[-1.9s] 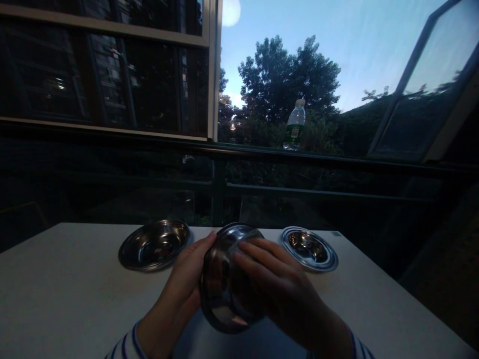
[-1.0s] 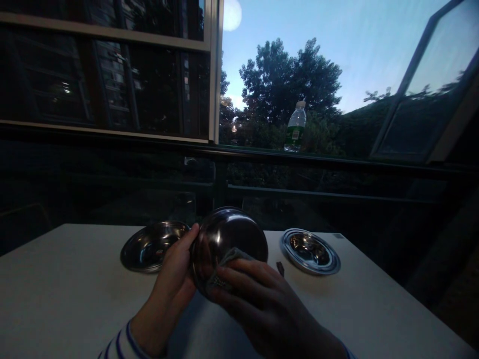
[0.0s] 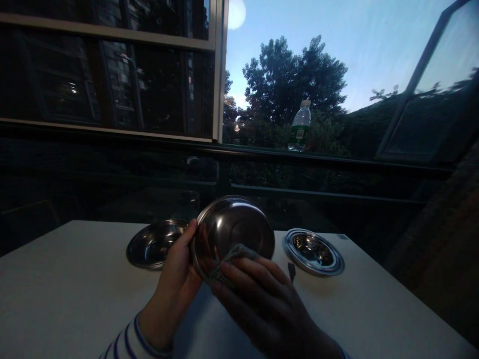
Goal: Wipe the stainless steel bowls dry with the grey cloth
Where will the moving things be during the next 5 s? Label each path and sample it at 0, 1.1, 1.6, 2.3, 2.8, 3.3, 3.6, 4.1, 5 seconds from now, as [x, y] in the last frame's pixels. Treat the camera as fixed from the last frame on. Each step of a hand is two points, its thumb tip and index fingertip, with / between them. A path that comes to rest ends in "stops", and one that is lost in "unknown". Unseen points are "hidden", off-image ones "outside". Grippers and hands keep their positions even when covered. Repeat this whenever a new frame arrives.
stainless steel bowl: [233, 240] [225, 236] [227, 240] [240, 271] [237, 274] [233, 262] [230, 255] [223, 245] [226, 242]
grey cloth: [235, 258] [257, 242] [247, 251] [237, 259] [247, 247] [264, 234] [266, 235] [265, 239] [258, 245]
left hand: [200, 225]/[210, 224] [192, 221]/[201, 217] [198, 222]/[208, 221] [222, 234]/[226, 239] [225, 233]/[229, 240] [211, 227]/[217, 231] [205, 225]/[212, 228] [198, 221]/[207, 221] [192, 221]/[202, 216]
right hand: [237, 299]/[218, 285] [260, 273]/[243, 258] [251, 278]/[234, 263] [239, 287]/[225, 268] [248, 276]/[232, 261] [269, 254]/[256, 238] [271, 251]/[258, 234] [272, 250]/[259, 232] [265, 271]/[247, 257]

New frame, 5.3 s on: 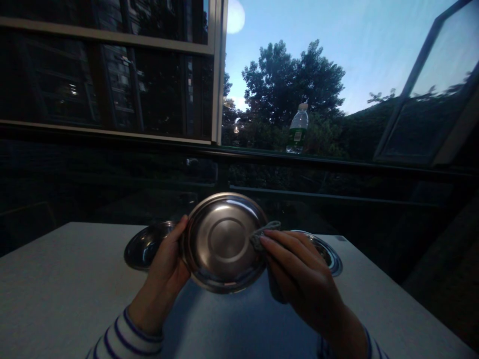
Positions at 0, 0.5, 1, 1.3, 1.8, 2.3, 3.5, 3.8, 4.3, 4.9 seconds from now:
stainless steel bowl: [226, 242] [224, 241] [234, 247] [223, 240] [242, 271] [239, 268] [238, 278] [239, 278] [237, 278] [230, 253]
grey cloth: [263, 236] [247, 251] [235, 262] [247, 252] [266, 237] [255, 245] [243, 255] [243, 253] [240, 254] [229, 265]
left hand: [191, 223]/[200, 218] [190, 222]/[200, 219] [201, 227]/[209, 228] [190, 223]/[200, 220] [218, 235]/[223, 240] [213, 233]/[218, 237] [225, 236]/[226, 245] [226, 236]/[227, 246] [226, 237]/[229, 245] [201, 229]/[206, 230]
right hand: [273, 260]/[256, 243] [249, 285]/[230, 272] [234, 302]/[213, 285] [248, 284]/[231, 270] [267, 252]/[256, 235] [257, 268]/[242, 253] [240, 287]/[226, 271] [244, 283]/[230, 269] [241, 290]/[222, 279] [222, 306]/[211, 302]

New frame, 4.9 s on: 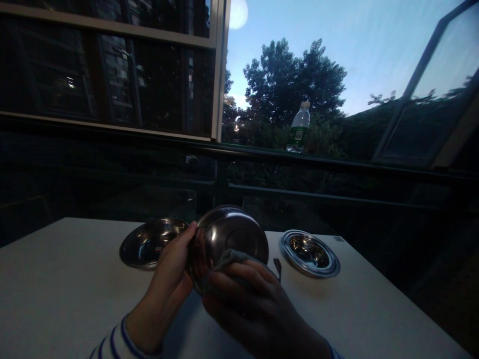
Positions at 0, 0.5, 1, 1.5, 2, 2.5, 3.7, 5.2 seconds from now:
stainless steel bowl: [228, 251] [220, 240] [221, 240] [228, 258] [231, 275] [228, 266] stops
grey cloth: [226, 264] [249, 244] [250, 245] [262, 233] [233, 253] [250, 248] [248, 252] [257, 249]
left hand: [198, 227]/[204, 228] [186, 219]/[197, 216] [187, 221]/[197, 218] [203, 225]/[210, 228] [217, 233]/[222, 237] [209, 230]/[212, 234] stops
right hand: [218, 305]/[206, 301] [248, 279]/[233, 267] [251, 277]/[236, 265] [267, 250]/[255, 237] [244, 280]/[230, 263] [249, 274]/[234, 259] [248, 276]/[234, 261] [255, 267]/[241, 256]

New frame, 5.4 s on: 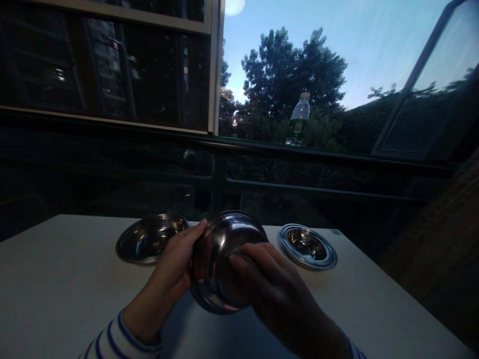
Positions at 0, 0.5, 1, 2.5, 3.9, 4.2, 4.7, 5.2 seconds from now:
stainless steel bowl: [228, 262] [223, 256] [226, 258] [214, 250] [229, 263] [231, 270] [231, 272] [230, 274]
grey cloth: [241, 256] [256, 239] [241, 254] [251, 246] [233, 257] [252, 232] [251, 229] [241, 235]
left hand: [207, 225]/[211, 230] [202, 224]/[206, 227] [204, 224]/[207, 228] [197, 219]/[201, 222] [210, 225]/[213, 231] [216, 230]/[220, 232] [218, 230]/[222, 234] [220, 230]/[224, 236]
right hand: [245, 271]/[233, 260] [256, 257]/[243, 245] [243, 273]/[230, 267] [253, 259]/[241, 252] [229, 288]/[212, 271] [254, 254]/[241, 239] [246, 266]/[233, 246] [237, 278]/[220, 260]

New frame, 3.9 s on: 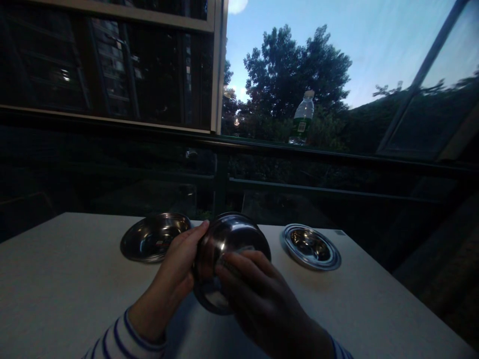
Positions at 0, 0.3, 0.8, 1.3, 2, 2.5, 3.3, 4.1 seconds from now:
stainless steel bowl: [232, 262] [234, 269] [234, 271] [233, 273] [223, 249] [224, 246] [235, 265] [217, 241]
grey cloth: [236, 256] [255, 232] [254, 229] [244, 234] [241, 257] [242, 256] [246, 234] [253, 228]
left hand: [212, 224]/[216, 230] [219, 230]/[223, 231] [221, 230]/[225, 233] [222, 230]/[227, 235] [198, 219]/[203, 222] [196, 219]/[203, 220] [223, 229]/[226, 237] [189, 215]/[200, 212]
right hand: [232, 288]/[215, 270] [257, 254]/[243, 238] [249, 266]/[236, 245] [240, 278]/[223, 260] [214, 311]/[198, 302] [218, 307]/[204, 300] [240, 278]/[226, 257] [260, 258]/[243, 241]

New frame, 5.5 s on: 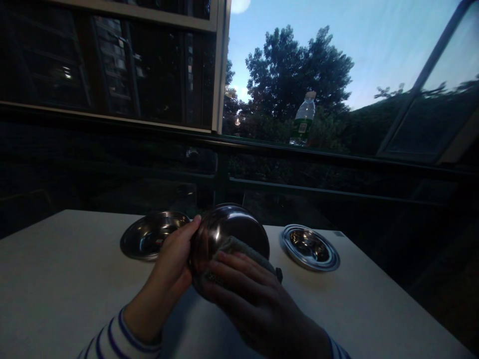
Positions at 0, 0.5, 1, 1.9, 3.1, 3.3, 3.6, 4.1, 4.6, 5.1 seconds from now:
stainless steel bowl: [229, 250] [232, 263] [231, 256] [231, 262] [235, 268] [237, 270] [239, 266] [236, 270] [231, 249] [238, 259]
grey cloth: [241, 252] [254, 229] [242, 252] [249, 229] [250, 232] [246, 236] [244, 255] [252, 232] [273, 249] [271, 229]
left hand: [203, 221]/[207, 223] [216, 225]/[218, 231] [209, 223]/[212, 227] [220, 226]/[224, 237] [207, 226]/[229, 242] [209, 228]/[231, 240] [208, 226]/[227, 240] [214, 226]/[228, 244] [207, 222]/[210, 223] [215, 226]/[221, 227]
right hand: [223, 304]/[203, 289] [261, 248]/[247, 226] [220, 304]/[200, 284] [248, 269]/[233, 246] [259, 252]/[244, 232] [236, 281]/[220, 259] [220, 302]/[204, 286] [259, 254]/[244, 234] [274, 230]/[268, 213] [275, 235]/[266, 218]

